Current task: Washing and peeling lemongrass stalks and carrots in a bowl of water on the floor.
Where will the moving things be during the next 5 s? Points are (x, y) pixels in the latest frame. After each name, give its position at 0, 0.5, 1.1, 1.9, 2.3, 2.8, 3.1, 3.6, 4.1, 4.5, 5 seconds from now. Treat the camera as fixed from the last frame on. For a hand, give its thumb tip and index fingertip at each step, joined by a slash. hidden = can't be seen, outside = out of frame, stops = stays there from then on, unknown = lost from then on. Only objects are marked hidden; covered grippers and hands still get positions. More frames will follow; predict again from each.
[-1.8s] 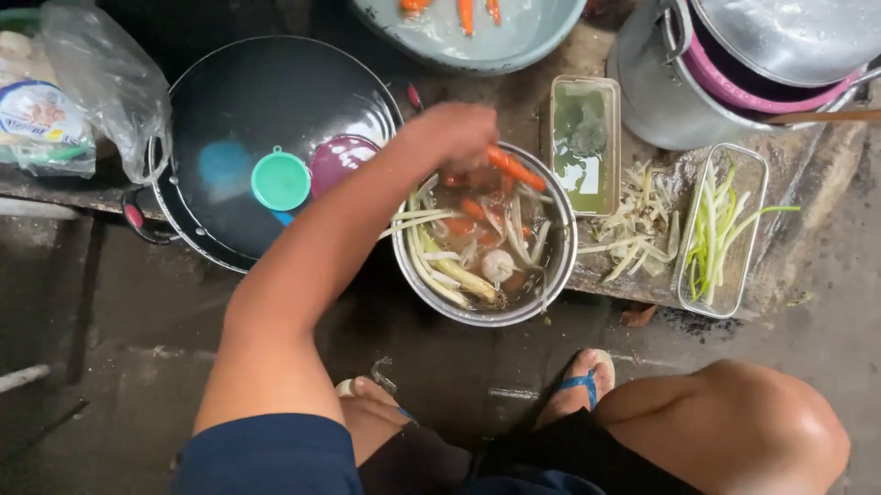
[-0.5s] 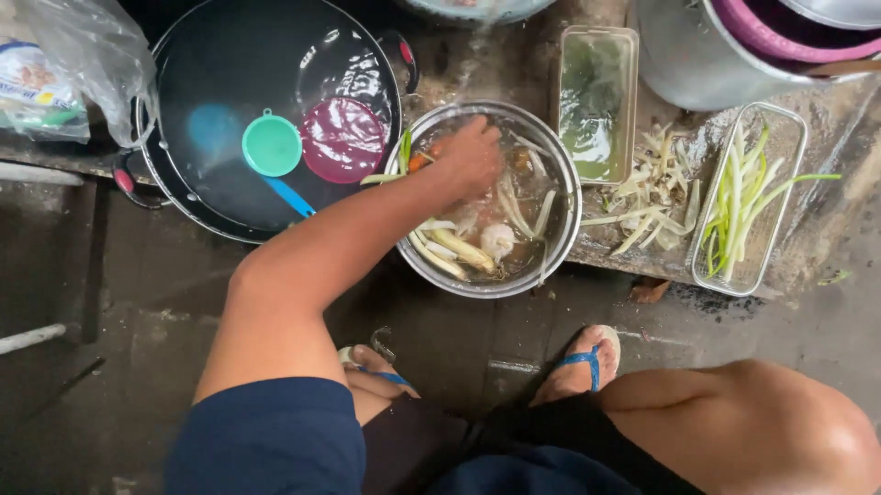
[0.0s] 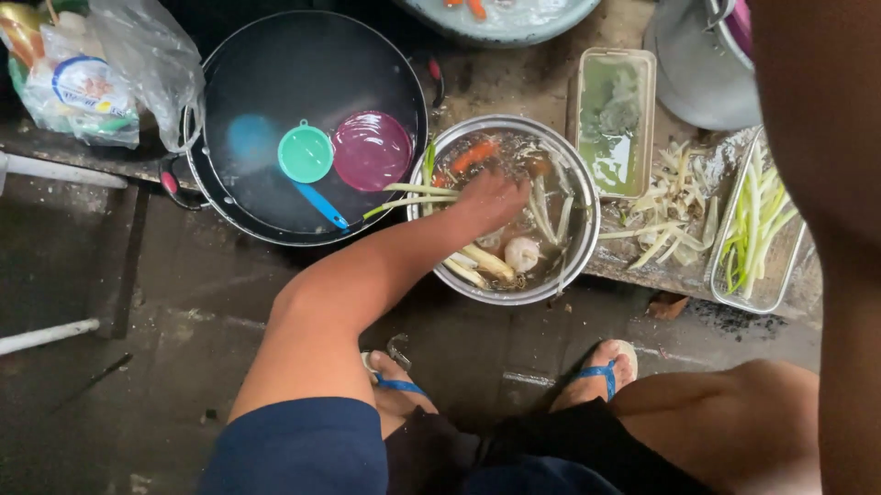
bunch of orange carrots: hidden (501, 160) (474, 27) outside hidden hidden hidden hidden hidden hidden hidden
orange carrot: (474, 155) (474, 155) (474, 155) (491, 158) (494, 159) (520, 146) (497, 157) (488, 116) (511, 8) hidden hidden
left hand: (511, 194)/(511, 186) (513, 199)/(513, 195) (455, 10)/(450, 20) (466, 191)/(465, 158) (488, 168)/(466, 158) (505, 132)/(473, 150) (489, 170)/(475, 164) (490, 102)/(461, 106) (485, 171)/(480, 165) (462, 190)/(466, 172) (477, 198)/(480, 187)

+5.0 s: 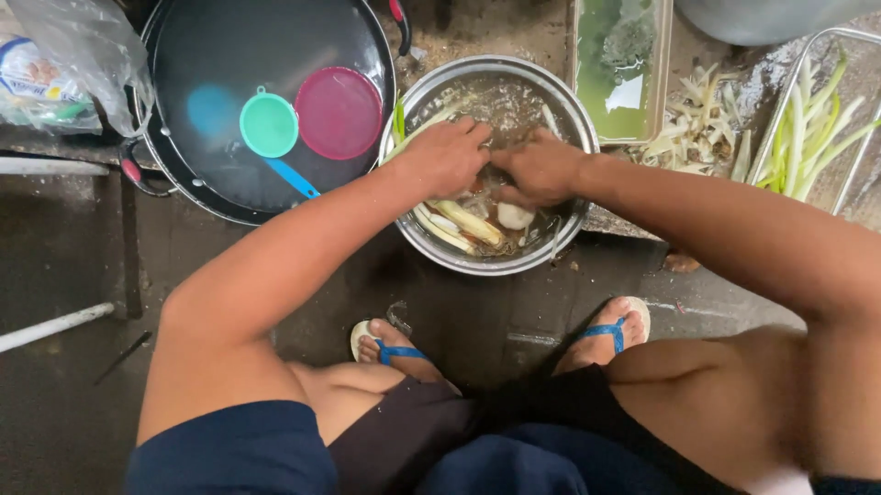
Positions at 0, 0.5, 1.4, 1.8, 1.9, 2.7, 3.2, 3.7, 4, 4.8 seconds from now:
orange carrot: (463, 166) (463, 154) (467, 114) (458, 116) (447, 106) (452, 123) (449, 4) outside hidden hidden
orange carrot: hidden hidden (504, 114) (493, 150) (511, 117) (512, 101) (492, 24) outside hidden hidden
left hand: (469, 167)/(472, 154) (433, 138)/(449, 120) (467, 96)/(446, 87) (452, 120)/(444, 109) (457, 112)/(439, 100) (497, 130)/(485, 119) unknown
right hand: (501, 188)/(500, 164) (495, 221)/(464, 176) (496, 149)/(503, 126) (511, 173)/(511, 131) (517, 145)/(533, 125) (521, 146)/(522, 117) (508, 177)/(485, 140) (507, 180)/(501, 152) (519, 173)/(515, 139) (511, 167)/(505, 131)

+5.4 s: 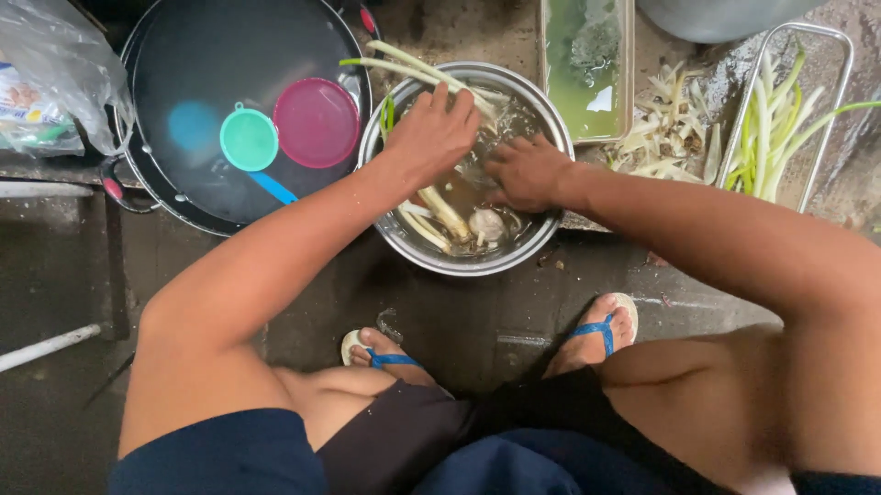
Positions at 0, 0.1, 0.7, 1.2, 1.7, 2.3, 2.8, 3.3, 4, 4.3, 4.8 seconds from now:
small brown potato: hidden hidden hidden (500, 148) (480, 101) (445, 21) hidden hidden hidden hidden hidden
small brown potato: hidden hidden hidden hidden hidden hidden hidden (487, 165) (466, 74) hidden hidden
left hand: (450, 133)/(461, 108) (450, 129)/(448, 103) outside (494, 171)/(506, 126) (484, 176)/(471, 153) (445, 45)/(447, 42) (471, 113)/(478, 93) (481, 185)/(475, 161) (439, 101)/(440, 75) (457, 41)/(443, 23) (448, 188)/(439, 185)
right hand: (486, 202)/(489, 168) (488, 202)/(487, 177) (496, 211)/(493, 163) (492, 190)/(500, 143) (520, 171)/(524, 161) (520, 203)/(499, 182) (490, 161)/(508, 147) (490, 189)/(512, 172) (492, 201)/(486, 182) (486, 230)/(449, 176) (483, 245)/(468, 193)

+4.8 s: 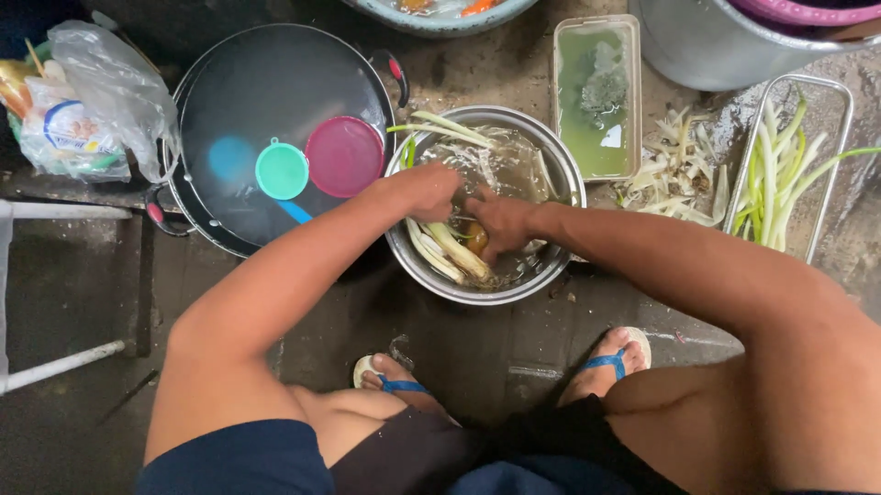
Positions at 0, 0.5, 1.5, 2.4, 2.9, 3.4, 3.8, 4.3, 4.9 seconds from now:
small brown potato: (476, 237) (482, 179) (463, 56) hidden hidden hidden hidden hidden hidden
left hand: (450, 209)/(442, 206) (478, 199)/(473, 160) (458, 96)/(447, 71) (442, 212)/(433, 210) (459, 183)/(460, 153) (448, 185)/(452, 175) (456, 193)/(467, 174) (470, 184)/(450, 162) (460, 180)/(449, 187)
right hand: (486, 264)/(470, 213) (483, 208)/(469, 174) (498, 243)/(469, 212) (494, 230)/(467, 186) (486, 196)/(480, 152) (491, 205)/(491, 191) (492, 217)/(482, 187) (494, 180)/(499, 146) (519, 199)/(513, 173)

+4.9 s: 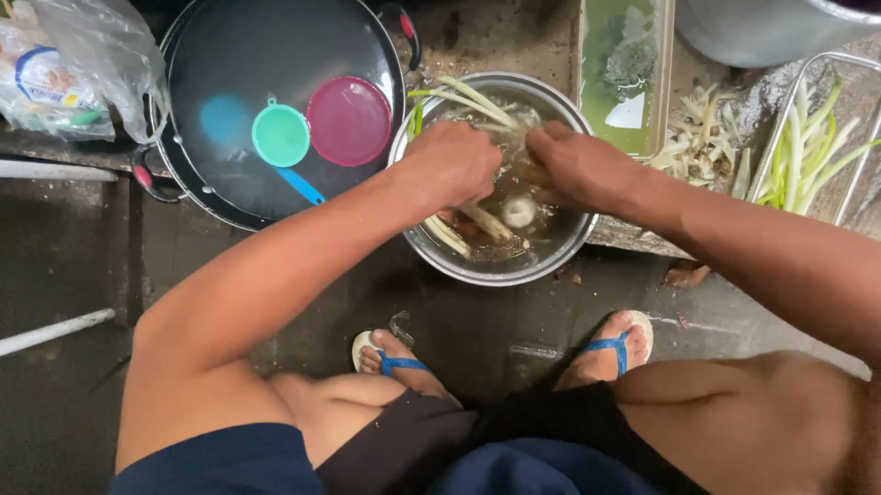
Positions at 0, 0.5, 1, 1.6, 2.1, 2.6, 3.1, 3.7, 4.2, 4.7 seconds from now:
small brown potato: (538, 175) (534, 166) (516, 12) hidden hidden hidden hidden hidden hidden hidden
white garlic bulb: (518, 212) (518, 212) (518, 212) (518, 212) (518, 212) (518, 212) (537, 233) (579, 225) (613, 219) (613, 219)
pale green lemongrass stalk: hidden hidden hidden (469, 113) (469, 113) (469, 113) (484, 150) (524, 126) (507, 139) (448, 124)
pale green lemongrass stalk: hidden hidden hidden (482, 106) (482, 106) (486, 125) (490, 145) (529, 115) (524, 116) (549, 128)
left hand: (481, 170)/(469, 176) (528, 197)/(516, 160) (524, 57)/outside (475, 223)/(481, 196) (487, 190)/(489, 163) (477, 159)/(480, 153) (508, 231)/(518, 214) (627, 227)/(621, 232) (465, 177)/(458, 169) (442, 110)/(445, 107)
right hand: (541, 193)/(536, 165) (541, 117)/(520, 138) (561, 107)/(547, 76) (529, 228)/(521, 196) (526, 220)/(519, 197) (527, 181)/(525, 146) (518, 182)/(511, 159) (530, 143)/(519, 131) (514, 140)/(516, 133) (542, 104)/(539, 97)

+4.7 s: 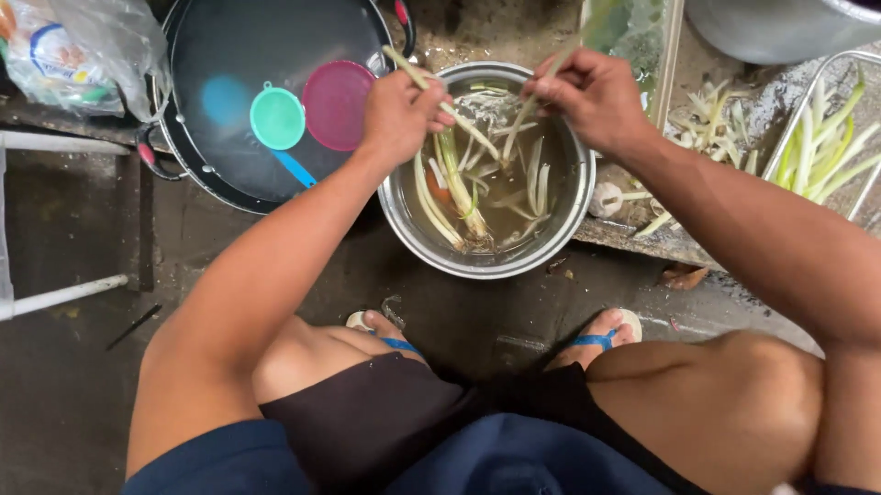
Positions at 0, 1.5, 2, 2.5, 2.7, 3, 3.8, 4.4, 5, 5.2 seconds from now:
pale green lemongrass stalk: (443, 104) (452, 133) (407, 124) (398, 122) (376, 144) (420, 155) (434, 142) (541, 146) (567, 122) (563, 124)
pale green lemongrass stalk: (531, 102) (463, 159) stops
left hand: (440, 92)/(444, 90) (414, 110)/(410, 121) (493, 160)/(479, 157) (497, 140)/(476, 159) (478, 158)/(465, 167) (475, 192)/(472, 200) (493, 183)/(503, 170) (455, 155)/(449, 157) (454, 156)/(443, 159) (466, 177)/(455, 173)
right hand: (538, 86)/(536, 79) (516, 163)/(512, 166) (510, 172)/(507, 156) (513, 149)/(514, 157) (524, 159)/(523, 150) (525, 183)/(515, 153) (526, 185)/(528, 173) (633, 147)/(652, 142) (692, 133)/(699, 130) (660, 138)/(675, 135)

